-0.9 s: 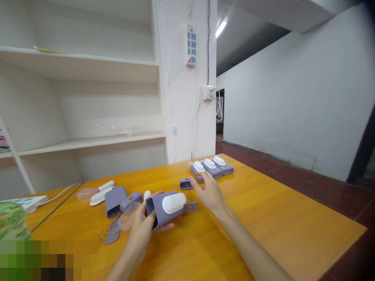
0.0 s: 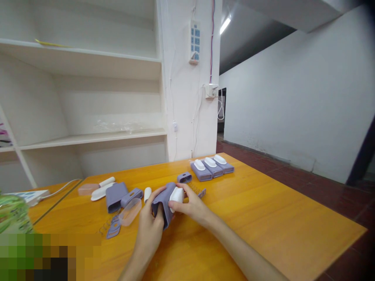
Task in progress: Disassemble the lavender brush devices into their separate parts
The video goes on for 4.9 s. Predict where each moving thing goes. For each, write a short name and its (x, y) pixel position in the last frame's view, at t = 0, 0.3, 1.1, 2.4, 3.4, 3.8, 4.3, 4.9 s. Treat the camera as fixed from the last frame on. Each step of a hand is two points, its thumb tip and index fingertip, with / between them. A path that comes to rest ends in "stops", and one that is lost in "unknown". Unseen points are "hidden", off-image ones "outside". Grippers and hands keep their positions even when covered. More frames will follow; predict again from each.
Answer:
lavender perforated brush housing: (164, 203) (163, 202) (166, 204) (163, 204) (164, 203) (171, 203) stops
white oval brush head: (176, 197) (175, 197) (177, 200) (174, 200) (173, 203) (180, 205) stops
left hand: (167, 202)/(167, 188) (164, 205)/(167, 188) (162, 205)/(168, 188) (160, 206)/(166, 190) (164, 208)/(166, 187) (168, 208)/(169, 185) stops
right hand: (171, 205)/(176, 185) (170, 206)/(174, 186) (171, 213)/(175, 184) (170, 212)/(173, 185) (173, 198)/(172, 188) (177, 192)/(174, 201) (179, 195)/(176, 202) (176, 195)/(174, 204)

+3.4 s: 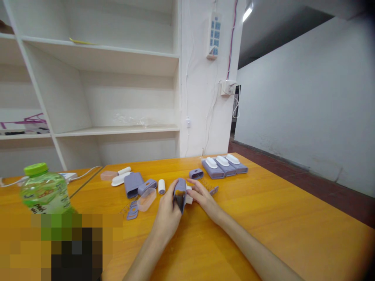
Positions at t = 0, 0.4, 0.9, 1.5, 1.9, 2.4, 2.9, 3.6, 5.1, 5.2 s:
lavender perforated brush housing: (180, 194) (187, 195) (188, 194) (187, 194) (185, 192) (186, 191) (186, 192) (192, 189) (175, 181) (175, 181)
white oval brush head: (189, 195) (195, 198) (196, 200) (195, 200) (192, 200) (193, 200) (190, 205) hidden (183, 188) (183, 187)
left hand: (180, 199)/(182, 179) (184, 200)/(186, 178) (184, 201)/(187, 179) (184, 202)/(188, 179) (181, 201)/(186, 179) (181, 200)/(187, 179) (175, 199)/(188, 183) (185, 188)/(187, 183) (169, 187)/(170, 185) (169, 187)/(170, 186)
right hand: (189, 190)/(187, 181) (193, 186)/(190, 193) (194, 189)/(192, 195) (192, 188)/(190, 196) (190, 187)/(188, 196) (190, 185)/(188, 194) (193, 179)/(185, 187) (202, 175)/(191, 177) (188, 194)/(192, 177) (188, 194)/(191, 178)

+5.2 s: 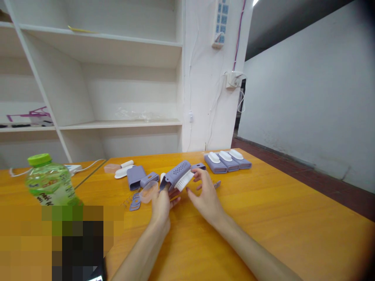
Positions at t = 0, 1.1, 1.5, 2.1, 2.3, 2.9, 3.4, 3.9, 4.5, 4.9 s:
lavender perforated brush housing: (176, 175) (185, 184) (180, 200) (173, 197) (174, 199) (175, 198) (167, 196) (168, 200) (170, 201) (171, 202)
white oval brush head: (185, 181) (195, 192) (193, 199) (185, 197) (186, 200) (186, 201) (179, 197) (181, 201) (182, 204) (184, 204)
left hand: (170, 180)/(172, 179) (182, 179)/(175, 204) (184, 176)/(188, 177) (179, 175)/(181, 185) (183, 176)/(182, 185) (185, 176)/(184, 187) (175, 174)/(177, 182) (177, 176)/(179, 181) (177, 176)/(180, 179) (180, 177)/(180, 183)
right hand: (189, 188)/(192, 172) (187, 203)/(187, 172) (182, 195)/(180, 177) (181, 195)/(180, 188) (181, 197)/(183, 188) (182, 200)/(184, 186) (176, 217)/(177, 183) (183, 225)/(178, 180) (186, 227)/(176, 179) (187, 227)/(179, 177)

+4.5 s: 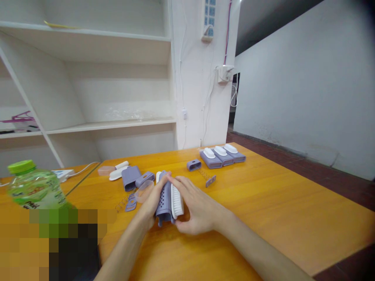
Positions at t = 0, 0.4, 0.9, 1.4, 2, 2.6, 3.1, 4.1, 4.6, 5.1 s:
lavender perforated brush housing: (164, 199) (167, 200) (168, 200) (165, 201) (164, 200) (159, 192) (156, 186) (133, 189) (148, 191) (148, 191)
white oval brush head: (176, 201) (178, 201) (179, 202) (177, 202) (176, 202) (181, 194) (165, 202) (161, 176) (165, 175) (165, 175)
lavender end cap: (194, 165) (194, 165) (194, 165) (194, 165) (194, 165) (194, 165) (194, 165) (194, 165) (184, 189) (187, 190)
lavender hollow brush housing: (131, 177) (131, 177) (131, 177) (131, 177) (131, 177) (131, 177) (131, 177) (117, 174) stops
lavender end cap: (145, 180) (145, 180) (145, 180) (145, 180) (145, 180) (145, 180) (145, 180) (126, 177) (129, 176) (129, 176)
right hand: (180, 222)/(169, 176) (181, 223)/(172, 175) (181, 226)/(172, 175) (180, 226)/(170, 176) (180, 226)/(168, 179) (183, 214)/(176, 171) (173, 215)/(168, 183) (203, 181)/(197, 175) (205, 190)/(192, 181) (192, 192)/(194, 198)

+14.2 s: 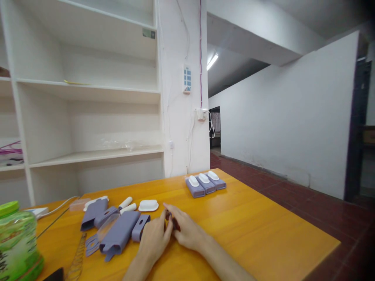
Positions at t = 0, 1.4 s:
right hand: (176, 230)/(164, 205) (167, 224)/(154, 215)

